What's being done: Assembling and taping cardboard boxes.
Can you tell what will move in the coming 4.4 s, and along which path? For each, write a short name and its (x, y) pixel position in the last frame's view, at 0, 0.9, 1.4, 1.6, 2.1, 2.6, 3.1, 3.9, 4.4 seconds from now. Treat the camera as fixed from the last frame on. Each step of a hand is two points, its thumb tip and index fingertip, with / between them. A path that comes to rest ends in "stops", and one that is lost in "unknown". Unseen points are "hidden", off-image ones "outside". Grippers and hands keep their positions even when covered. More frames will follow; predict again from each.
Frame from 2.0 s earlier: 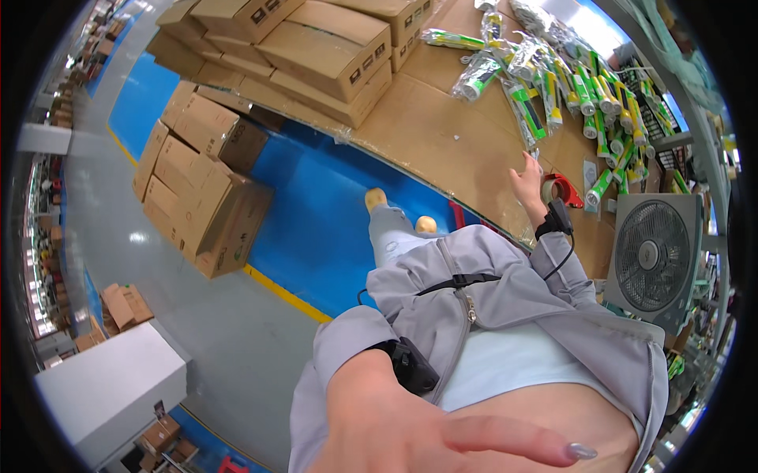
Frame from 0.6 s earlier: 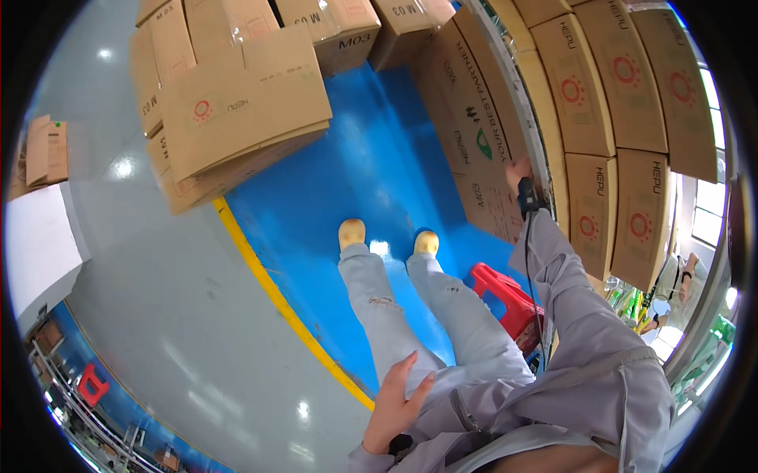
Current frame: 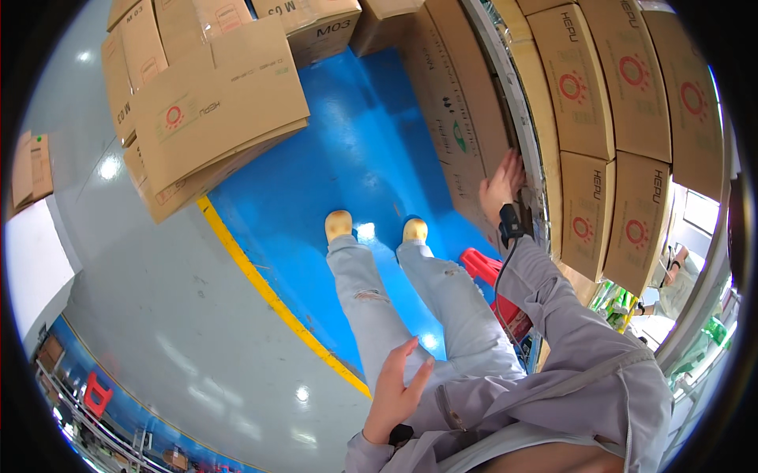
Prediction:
large brown cardboard box: (459, 124) (444, 121) (470, 100) (539, 83) (497, 203) (484, 297) (441, 277) (468, 309) (480, 332)
flattened brown cardboard box: (471, 86) (445, 89) (460, 104) (466, 109) hidden hidden hidden (538, 243) (538, 243)
left hand: (429, 364)/(415, 340) (438, 198)/(412, 192) (426, 186)/(415, 187) (460, 201)/(449, 198) (438, 267)/(426, 262) (431, 292)/(419, 290) (413, 303)/(401, 296) (407, 297)/(389, 285) (384, 371)/(373, 355)
right hand: (491, 178)/(512, 151) (465, 185)/(478, 162) (481, 175)/(504, 165) (491, 185)/(511, 178) (444, 269)/(431, 260) (448, 342)/(437, 315) (411, 350)/(404, 327) (447, 318)/(445, 308) (485, 278)/(485, 285)

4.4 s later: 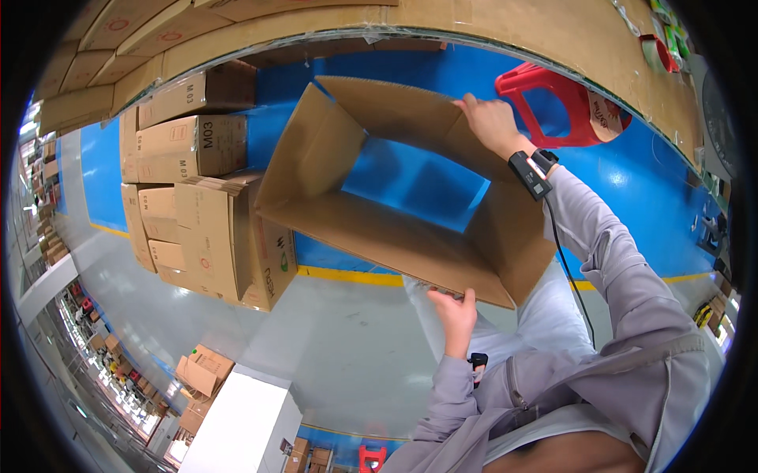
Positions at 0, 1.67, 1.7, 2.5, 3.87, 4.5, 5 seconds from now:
large brown cardboard box: (409, 189) (432, 215) (427, 217) (438, 216) (454, 197) (458, 200) (445, 207)
left hand: (464, 286)/(438, 280) (357, 280)/(316, 307) (333, 285)/(286, 309) (348, 245)/(328, 229) (369, 243)/(338, 224) (379, 240)/(350, 213) (388, 229)/(351, 213)
right hand: (453, 107)/(470, 109) (454, 150)/(439, 148) (456, 149)/(440, 148) (435, 156)/(423, 134) (551, 192)/(563, 161) (548, 228)/(567, 209) (507, 202)/(536, 208)

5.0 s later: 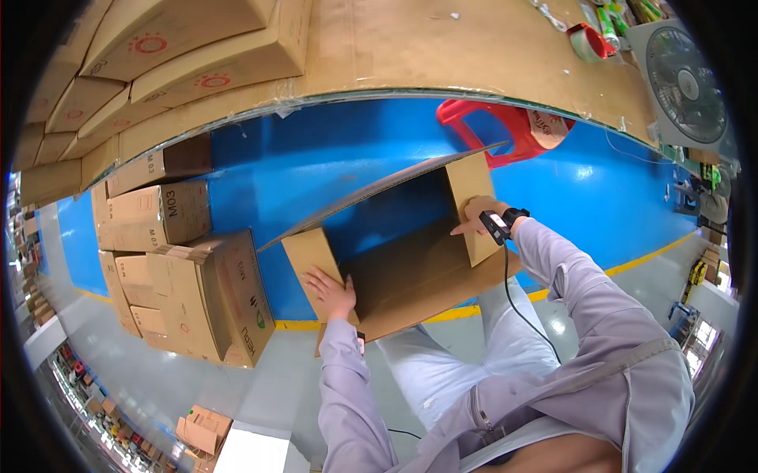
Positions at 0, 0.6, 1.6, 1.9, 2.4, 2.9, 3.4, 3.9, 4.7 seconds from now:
left hand: (348, 277)/(310, 267) (350, 256)/(315, 257) (343, 258)/(312, 266) (343, 289)/(334, 288) (371, 244)/(345, 206) (366, 250)/(339, 209) (346, 251)/(312, 226) (316, 270)/(299, 280) (309, 265)/(294, 283)
right hand: (457, 233)/(488, 232) (451, 223)/(477, 220) (449, 214)/(430, 199) (443, 243)/(442, 211) (436, 248)/(436, 215) (423, 309)/(421, 288) (402, 240)/(401, 214) (446, 217)/(456, 191) (507, 198)/(510, 205)

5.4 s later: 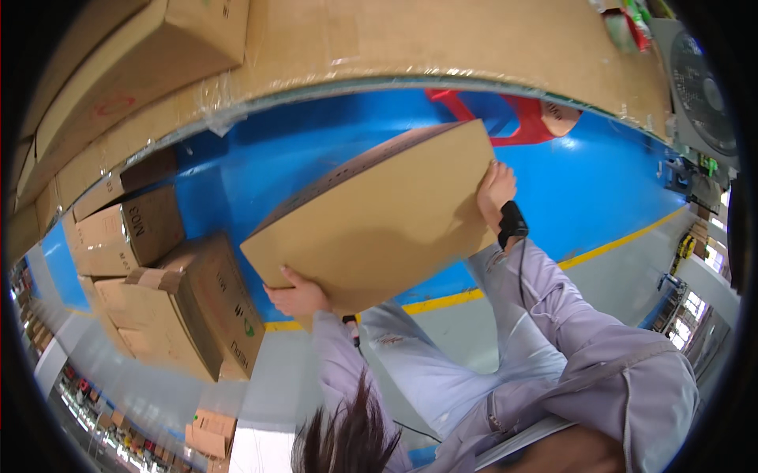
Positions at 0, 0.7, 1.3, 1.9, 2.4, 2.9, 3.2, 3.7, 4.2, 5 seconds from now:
large brown cardboard box: (373, 219) (385, 213) (381, 219) (366, 241) (359, 236) stops
red tape dispenser: (625, 28) (613, 32) (610, 71) (379, 276) (326, 279) (322, 281) (316, 284) (318, 283) (326, 280) (315, 292)
left hand: (284, 267)/(268, 286) (280, 267)/(265, 286) (284, 265)/(268, 285) (290, 263)/(270, 282) (290, 278)/(277, 275) (290, 288)/(299, 281) (292, 282)/(297, 280) (288, 284)/(294, 282) stops
right hand: (492, 164)/(494, 167) (625, 12)/(626, 34) (602, 68)/(611, 83) (404, 268)/(407, 254) (339, 266)/(341, 261) (336, 266)/(332, 260) (327, 266)/(327, 262) (325, 266)/(337, 262) (333, 262)/(340, 258) (328, 284)/(338, 273)

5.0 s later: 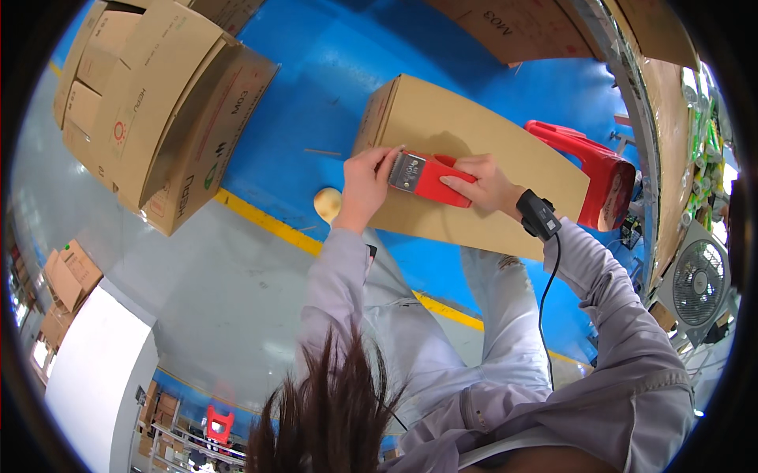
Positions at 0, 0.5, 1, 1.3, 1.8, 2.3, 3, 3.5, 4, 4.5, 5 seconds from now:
large brown cardboard box: (468, 171) (468, 171) (468, 171) (468, 171) (468, 171) (468, 171) (486, 174) (488, 183) (480, 187) (465, 190) (472, 189)
red tape dispenser: (431, 179) (424, 175) (444, 183) (448, 181) (446, 182) (441, 184) (438, 181) (463, 194) (575, 235) (600, 259) (593, 248)
left hand: (394, 150)/(393, 149) (383, 142)/(384, 144) (332, 126)/(328, 137) (344, 124)/(340, 133) (374, 134)/(371, 145) (366, 154)/(357, 150) (384, 130)/(376, 124) (360, 134)/(353, 129) (342, 136)/(341, 143) (318, 134)/(313, 135) (320, 129)/(310, 130)
right hand: (447, 182)/(456, 182) (444, 184)/(451, 184) (461, 184)/(469, 189) (463, 183)/(472, 190) (463, 185)/(474, 195) (457, 187)/(469, 195) (454, 183)/(463, 193) (472, 192)/(476, 206) (586, 234)/(590, 240) (608, 258)/(610, 263) (596, 247)/(600, 249)

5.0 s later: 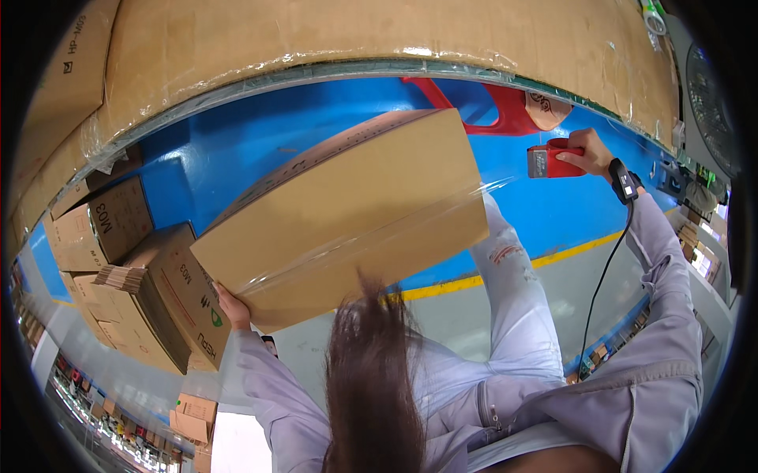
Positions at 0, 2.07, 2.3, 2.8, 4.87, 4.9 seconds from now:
large brown cardboard box: (349, 222) (362, 209) (369, 208) (383, 204) (347, 217) (347, 217)
red tape dispenser: (557, 161) (489, 164) (487, 163) (492, 159) (490, 170) (484, 174)
left hand: (214, 285)/(219, 276) (465, 185)/(448, 152) (452, 187)/(436, 156) (453, 186)/(437, 154) (301, 246)/(267, 254) (273, 259)/(241, 277)
right hand: (560, 158)/(569, 153) (490, 162)/(506, 164) (488, 168)/(502, 165) (474, 170)/(475, 170) (475, 190)/(479, 182) (479, 195)/(483, 186)

